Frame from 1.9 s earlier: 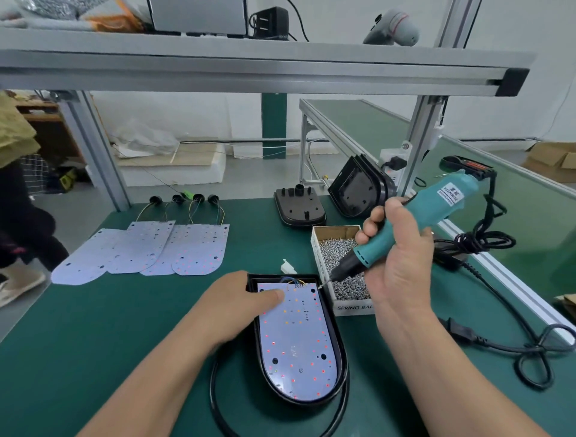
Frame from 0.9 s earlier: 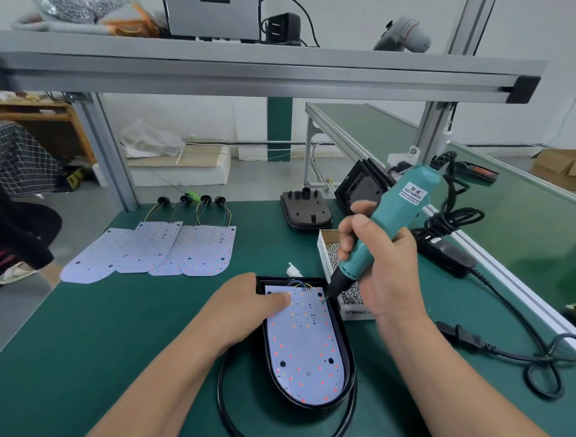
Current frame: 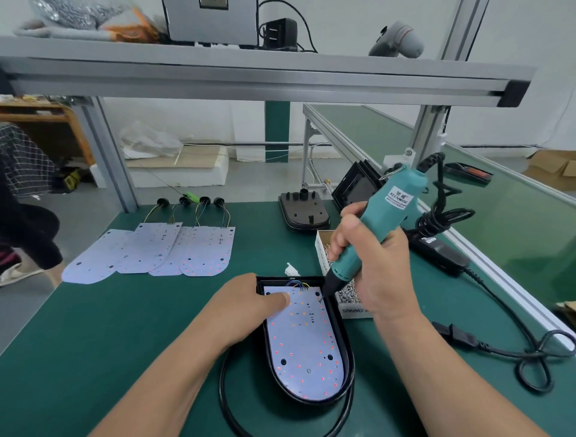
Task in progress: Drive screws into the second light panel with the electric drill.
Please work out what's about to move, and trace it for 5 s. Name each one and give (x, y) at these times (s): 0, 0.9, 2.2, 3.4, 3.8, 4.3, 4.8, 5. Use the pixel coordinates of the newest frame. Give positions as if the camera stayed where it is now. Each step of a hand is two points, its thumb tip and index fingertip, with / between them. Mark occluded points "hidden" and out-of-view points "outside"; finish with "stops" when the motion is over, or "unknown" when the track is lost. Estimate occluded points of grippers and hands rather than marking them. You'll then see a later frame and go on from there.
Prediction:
teal electric screwdriver: (375, 225) (404, 232) (415, 229) (411, 227) (397, 229) (398, 235) (379, 236) (366, 235)
left hand: (286, 296)/(269, 307) (273, 271)/(284, 268) (307, 293)/(308, 283) (305, 294)/(316, 289) (295, 289)/(308, 284) (280, 275)/(297, 269) (269, 292)/(260, 300) (269, 299)/(260, 299)
right hand: (343, 221)/(346, 222) (391, 203)/(385, 207) (409, 198)/(398, 202) (399, 200)/(393, 204) (391, 197)/(378, 207) (400, 201)/(386, 212) (365, 210)/(362, 219) (348, 212)/(350, 222)

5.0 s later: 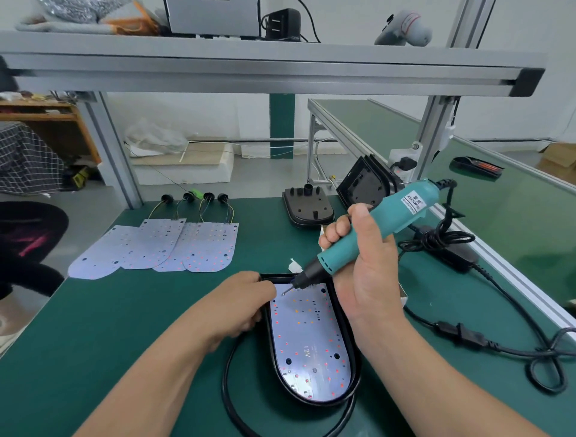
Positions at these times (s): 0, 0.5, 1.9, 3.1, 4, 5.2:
teal electric screwdriver: (371, 230) (357, 230) (325, 226) (427, 270) (413, 287) (416, 285)
assembled light panel in black casing: (311, 340) (311, 340) (314, 342) (311, 341) (311, 341) (276, 312)
left hand: (272, 295)/(263, 295) (266, 292)/(259, 289) (273, 291)/(264, 295) (251, 259)/(274, 244) (301, 230)/(314, 228) (255, 301)/(265, 289)
right hand: (352, 207)/(354, 217) (331, 211)/(336, 220) (284, 226)/(287, 217) (402, 255)/(413, 257) (396, 247)/(410, 238) (335, 316)/(355, 314)

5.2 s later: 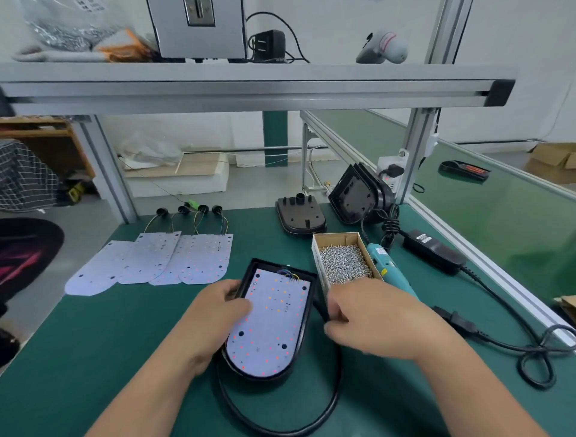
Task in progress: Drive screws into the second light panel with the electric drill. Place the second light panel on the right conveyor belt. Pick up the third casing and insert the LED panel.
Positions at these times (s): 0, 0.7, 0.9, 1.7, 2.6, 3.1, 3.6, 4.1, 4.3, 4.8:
assembled light panel in black casing: (269, 321) (269, 303) (268, 301) (293, 326) outside hidden hidden hidden hidden hidden
black plastic casing: (301, 215) (301, 215) (301, 215) (301, 215) (301, 215) (301, 215) (301, 215) (293, 211) (289, 210) (293, 297)
left hand: (249, 310)/(258, 299) (247, 287)/(261, 269) (246, 285)/(258, 267) (276, 295)/(287, 272) (241, 268)/(263, 283) (253, 268)/(273, 280) (266, 287)/(271, 299) (260, 281)/(264, 296) (255, 277)/(261, 293) (242, 264)/(235, 247)
right hand: (327, 322)/(346, 320) (316, 323)/(321, 309) (333, 324)/(324, 313) (319, 285)/(303, 273) outside unknown

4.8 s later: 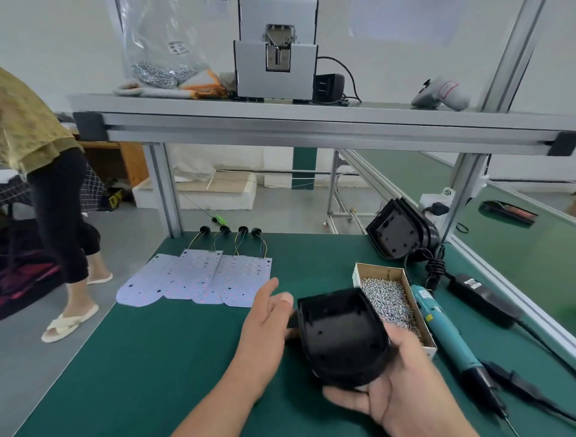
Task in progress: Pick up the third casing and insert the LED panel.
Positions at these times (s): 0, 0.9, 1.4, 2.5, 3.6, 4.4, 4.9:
black plastic casing: (344, 335) (338, 359) (320, 338) (345, 378) stops
white LED panel with cable: (247, 281) (247, 281) (257, 279) (423, 292) (350, 325) (305, 307) (304, 296)
left hand: (290, 293)/(282, 275) (303, 315)/(301, 296) (288, 305)/(291, 295) (262, 276)/(272, 266) (266, 275)/(275, 253) (295, 296)/(310, 296) (285, 286)/(302, 283)
right hand: (372, 325)/(332, 328) (285, 242)/(294, 253) (275, 233)/(277, 238) (395, 183)/(384, 182) (365, 238)/(362, 234) (374, 285)/(351, 242) (352, 279)/(357, 292)

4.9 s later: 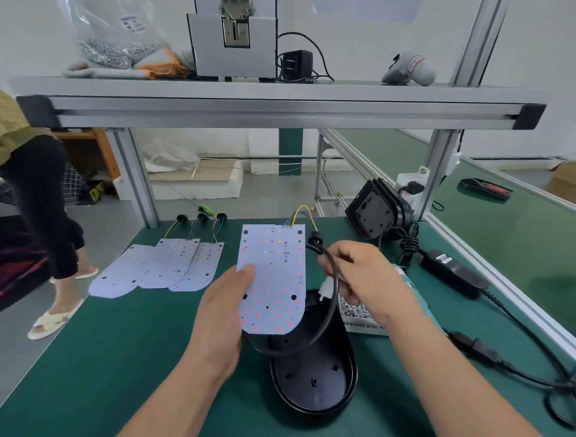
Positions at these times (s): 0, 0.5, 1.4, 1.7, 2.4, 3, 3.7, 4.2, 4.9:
black plastic casing: (312, 356) (312, 356) (312, 356) (312, 356) (312, 356) (312, 356) (302, 332) (297, 321) (284, 294)
white LED panel with cable: (272, 278) (263, 279) (272, 278) (271, 279) (261, 274) (265, 273) (285, 280) (271, 273) (254, 269)
left hand: (252, 269)/(270, 266) (243, 274)/(265, 270) (246, 263)/(268, 258) (244, 269)/(268, 263) (233, 268)/(259, 260) (236, 267)/(262, 258) (263, 270)/(282, 258) (253, 267)/(268, 253) (234, 265)/(258, 257)
right hand: (323, 259)/(326, 272) (303, 295)/(317, 289) (299, 295)/(301, 292) (303, 299)/(309, 296) (287, 299)/(309, 298) (286, 307)/(310, 303) (311, 277)/(317, 264) (333, 249)/(316, 252) (355, 268)/(348, 263)

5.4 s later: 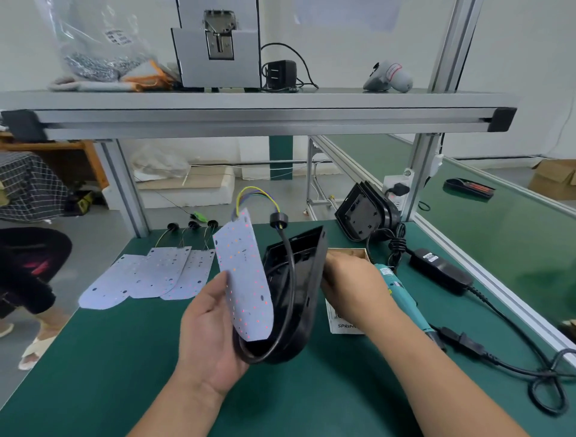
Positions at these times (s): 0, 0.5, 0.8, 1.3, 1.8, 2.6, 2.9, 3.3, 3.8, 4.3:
black plastic casing: (286, 297) (320, 293) (302, 302) (278, 316) (287, 320) (248, 294) (268, 318) (273, 323) (271, 315) (267, 315)
white LED panel with cable: (245, 276) (269, 291) (243, 281) (241, 283) (255, 288) (223, 270) (254, 287) (250, 296) (247, 301) (277, 322)
left hand: (230, 276)/(256, 266) (256, 281)/(282, 279) (234, 276)/(260, 271) (230, 275)/(254, 270) (241, 280)/(265, 274) (212, 270)/(237, 265) (237, 277)/(262, 276) (231, 277)/(259, 275) (238, 273)/(254, 278) (270, 303)/(261, 287)
right hand: (313, 268)/(319, 276) (315, 275)/(327, 281) (319, 282)/(325, 283) (333, 266)/(327, 271) (348, 237)/(346, 238) (290, 278)/(294, 279) (317, 260)/(306, 241) (288, 295)/(279, 292) (303, 292)/(300, 295) (318, 237)/(311, 256)

